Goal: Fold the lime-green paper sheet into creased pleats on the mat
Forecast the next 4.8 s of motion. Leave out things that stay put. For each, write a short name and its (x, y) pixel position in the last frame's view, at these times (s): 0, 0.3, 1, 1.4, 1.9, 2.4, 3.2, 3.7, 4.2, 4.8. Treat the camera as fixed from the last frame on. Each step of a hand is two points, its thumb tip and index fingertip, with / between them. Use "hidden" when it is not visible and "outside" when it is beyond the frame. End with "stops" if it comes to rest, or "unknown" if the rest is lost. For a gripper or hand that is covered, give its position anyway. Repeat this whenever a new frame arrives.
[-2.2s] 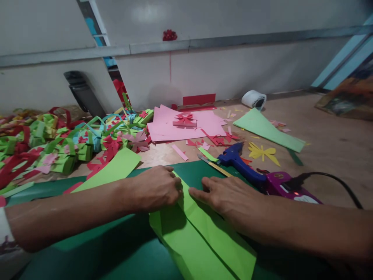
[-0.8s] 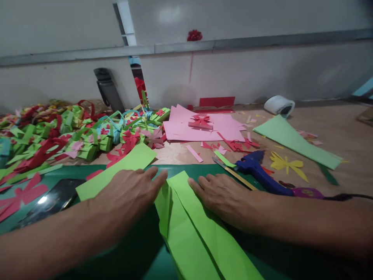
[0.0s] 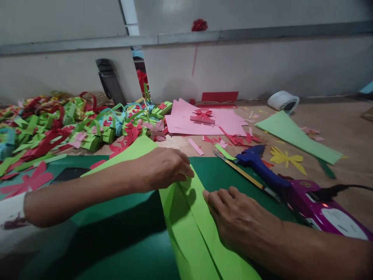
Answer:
large creased lime-green paper sheet: (197, 229) (203, 231) (220, 240) (231, 239) (204, 216) (205, 216) (219, 221) (216, 221) (214, 222) (213, 218)
left hand: (186, 176)/(190, 180) (183, 185)/(178, 190) (184, 198)/(182, 200) (189, 199)/(189, 198) (177, 179)/(184, 178) (181, 179)/(190, 183) (187, 171)/(192, 176) (188, 177)/(198, 180) (193, 182)/(198, 186) (187, 168)/(197, 175)
right hand: (219, 209)/(209, 201) (222, 204)/(209, 198) (219, 205)/(212, 201) (217, 211)/(219, 206) (227, 220)/(218, 220) (231, 219)/(220, 216) (233, 207)/(232, 212) (235, 211)/(228, 213) unknown

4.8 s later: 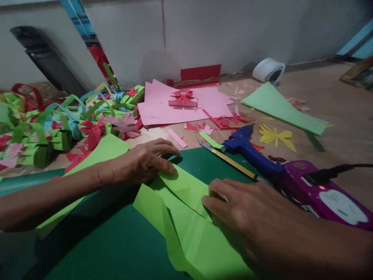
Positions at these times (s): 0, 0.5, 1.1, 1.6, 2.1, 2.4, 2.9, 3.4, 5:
large creased lime-green paper sheet: (201, 227) (206, 225) (211, 235) (215, 229) (228, 243) (231, 247) (227, 235) (236, 236) (210, 233)
left hand: (167, 169)/(178, 176) (144, 152)/(144, 155) (157, 175)/(167, 171) (167, 196)/(177, 186) (176, 200)/(176, 201) (174, 200)/(171, 203) (169, 188)/(167, 197) (160, 191)/(173, 186) (178, 250)/(163, 224)
right hand: (233, 218)/(220, 222) (218, 204)/(208, 206) (216, 213)/(216, 219) (211, 196)/(211, 198) (206, 218)/(217, 203) (209, 222)/(208, 203) (207, 193)/(210, 197) (196, 180)/(199, 186) unknown

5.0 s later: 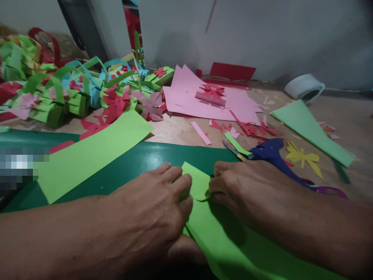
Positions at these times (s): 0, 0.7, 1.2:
large creased lime-green paper sheet: (242, 243) (244, 243) (252, 246)
left hand: (203, 252)/(181, 219) (206, 255)/(180, 217) (209, 251)/(192, 207)

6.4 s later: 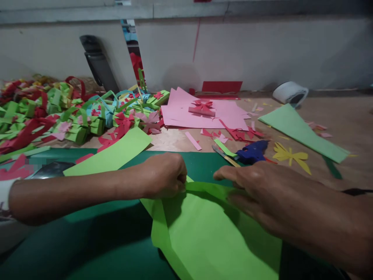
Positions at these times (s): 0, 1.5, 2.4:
large creased lime-green paper sheet: (213, 229) (193, 246) (197, 246)
left hand: (176, 187)/(176, 193) (191, 189)/(201, 193) (193, 185)/(199, 172)

